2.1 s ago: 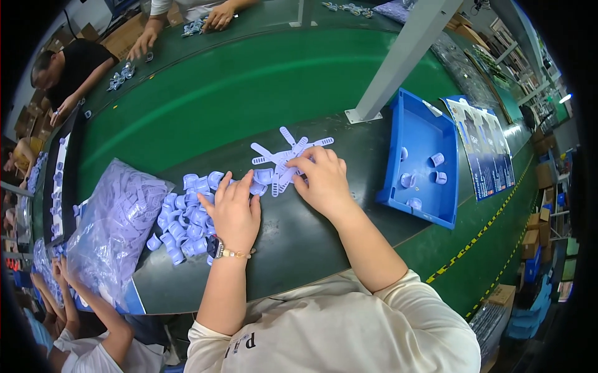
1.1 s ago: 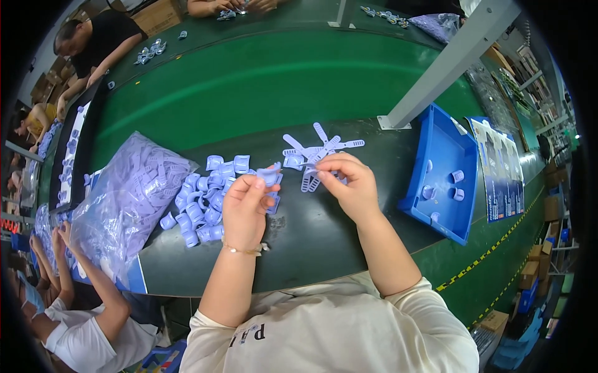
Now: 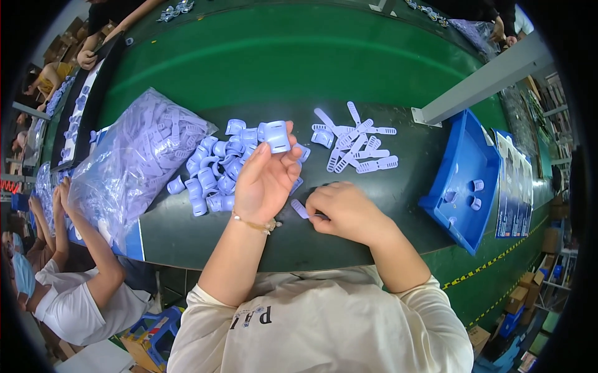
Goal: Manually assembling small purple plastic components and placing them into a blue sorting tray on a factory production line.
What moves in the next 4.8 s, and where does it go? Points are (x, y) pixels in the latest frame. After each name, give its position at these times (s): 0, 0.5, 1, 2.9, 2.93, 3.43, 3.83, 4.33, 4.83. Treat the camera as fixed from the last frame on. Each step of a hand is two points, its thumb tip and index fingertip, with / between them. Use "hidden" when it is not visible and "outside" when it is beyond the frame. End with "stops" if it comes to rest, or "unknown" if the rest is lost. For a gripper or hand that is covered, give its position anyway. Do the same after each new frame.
purple curved plastic buckle: (275, 136) (300, 152) (314, 160) (321, 168) (322, 167) (312, 168) (311, 166) (311, 170) (306, 170)
purple slotted plastic strap: (302, 211) (327, 183) (324, 175) (327, 177) (327, 176) (312, 175) (311, 173) (312, 175) (312, 189)
left hand: (264, 145)/(286, 126) (287, 156)/(311, 141) (312, 168)/(322, 147) (313, 175)/(324, 151) (314, 176)/(325, 152) (301, 176)/(311, 156) (299, 175)/(309, 153) (304, 176)/(314, 152) (293, 168)/(306, 147)
right hand: (319, 218)/(319, 214) (328, 185)/(325, 181) (328, 178)/(330, 147) (331, 177)/(332, 145) (331, 177)/(332, 145) (321, 178)/(318, 151) (323, 175)/(320, 151) (323, 177)/(320, 160) (315, 187)/(317, 181)

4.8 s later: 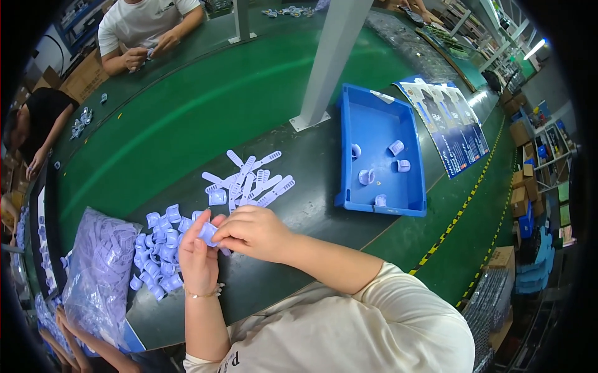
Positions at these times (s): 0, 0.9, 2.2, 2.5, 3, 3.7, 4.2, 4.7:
purple curved plastic buckle: (208, 233) (221, 230) (238, 235) (235, 232) (235, 231) (220, 227) stops
purple slotted plastic strap: (221, 246) (229, 234) (233, 224) (230, 224) (232, 227) (223, 228) stops
left hand: (194, 239)/(204, 213) (228, 239)/(224, 215) (238, 242)/(222, 206) (236, 240)/(219, 206) (233, 241)/(220, 206) (223, 239)/(192, 207) (223, 236)/(202, 204) (222, 240)/(198, 206)
right hand: (222, 244)/(220, 238) (233, 227)/(231, 226) (234, 215)/(233, 210) (237, 220)/(233, 213) (239, 232)/(232, 218) (232, 236)/(233, 231) (232, 229)/(227, 224) (231, 238)/(226, 232)

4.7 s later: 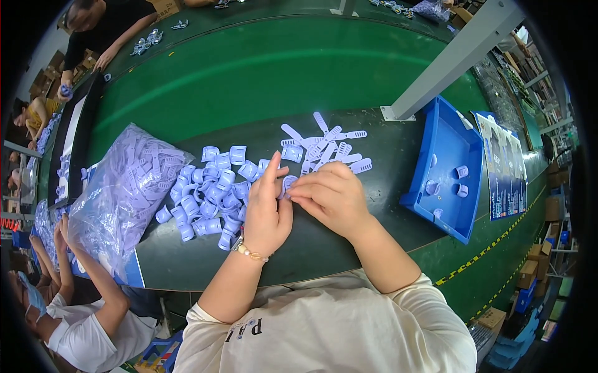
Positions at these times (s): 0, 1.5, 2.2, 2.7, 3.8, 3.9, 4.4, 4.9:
purple curved plastic buckle: (289, 185) (298, 200) (302, 204) (300, 201) (299, 186) (299, 186) (298, 173) (296, 179)
purple slotted plastic strap: (289, 188) (301, 204) (304, 202) (303, 188) (298, 185) (298, 185) (309, 189) (303, 187)
left hand: (282, 199)/(274, 156) (289, 205)/(296, 177) (297, 208)/(307, 191) (295, 206)/(291, 172) (297, 198)/(298, 198) (294, 197)/(296, 196) (290, 191)/(288, 187) (293, 190)/(290, 189)
right hand: (298, 199)/(298, 192) (307, 200)/(304, 191) (305, 190)/(302, 199) (310, 177)/(304, 182) (307, 190)/(306, 183) (306, 191)/(305, 184) (311, 191)/(309, 187) (309, 185)/(309, 181)

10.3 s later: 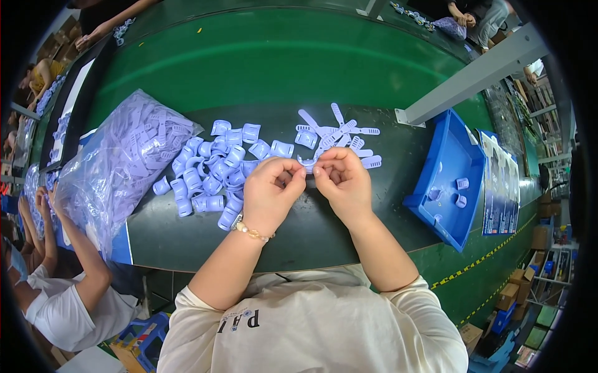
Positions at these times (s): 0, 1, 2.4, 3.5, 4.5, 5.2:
purple curved plastic buckle: (307, 164) (320, 153) hidden hidden hidden hidden
purple slotted plastic strap: (308, 168) (322, 155) hidden hidden hidden hidden
purple curved plastic buckle: hidden hidden (280, 167) (269, 166) (315, 158) hidden
purple slotted plastic strap: hidden hidden hidden (339, 162) (335, 142) (344, 159)
left hand: (300, 173)/(297, 172) (299, 170)/(304, 159) (274, 167)/(280, 141) (238, 151)/(285, 153) (305, 180)/(304, 155) (304, 184)/(319, 173)
right hand: (314, 171)/(322, 157) (324, 160)/(323, 157) (433, 149)/(430, 128) (334, 164)/(334, 155) (343, 150)/(340, 145) (347, 144)/(340, 147)

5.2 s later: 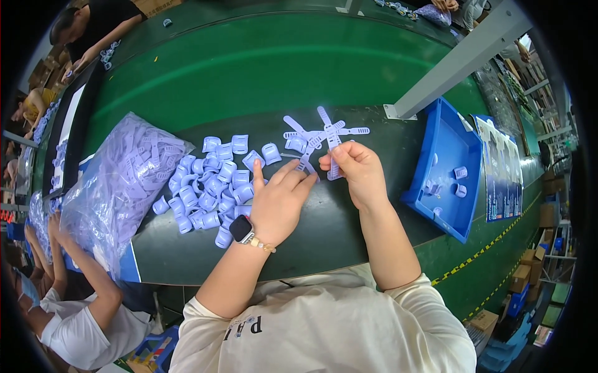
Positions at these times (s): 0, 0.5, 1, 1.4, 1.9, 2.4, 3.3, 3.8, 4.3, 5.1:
purple curved plastic buckle: hidden hidden (293, 183) (288, 183) (273, 167) (279, 169) (282, 173) (285, 176) (288, 178) (295, 178)
purple slotted plastic strap: (335, 162) (329, 160) (331, 159) (330, 162) (310, 186) (297, 187) (300, 188) (302, 189) (301, 193) (301, 180)
left hand: (298, 191)/(312, 178) (281, 191)/(298, 178) (288, 191)/(300, 167) (284, 191)/(297, 184) (276, 169)/(279, 150) (277, 173)/(281, 151) (278, 178)/(251, 138) (281, 181)/(262, 142) (283, 183)/(272, 146) (283, 181)/(271, 146)
right hand: (335, 147)/(329, 151) (334, 147)/(328, 154) (336, 146)/(330, 153) (334, 147)/(328, 154) (308, 176)/(306, 177) (299, 184)/(299, 189) (300, 184)/(298, 186) (300, 183)/(298, 186) (298, 185)/(295, 188) (302, 191)/(302, 185)

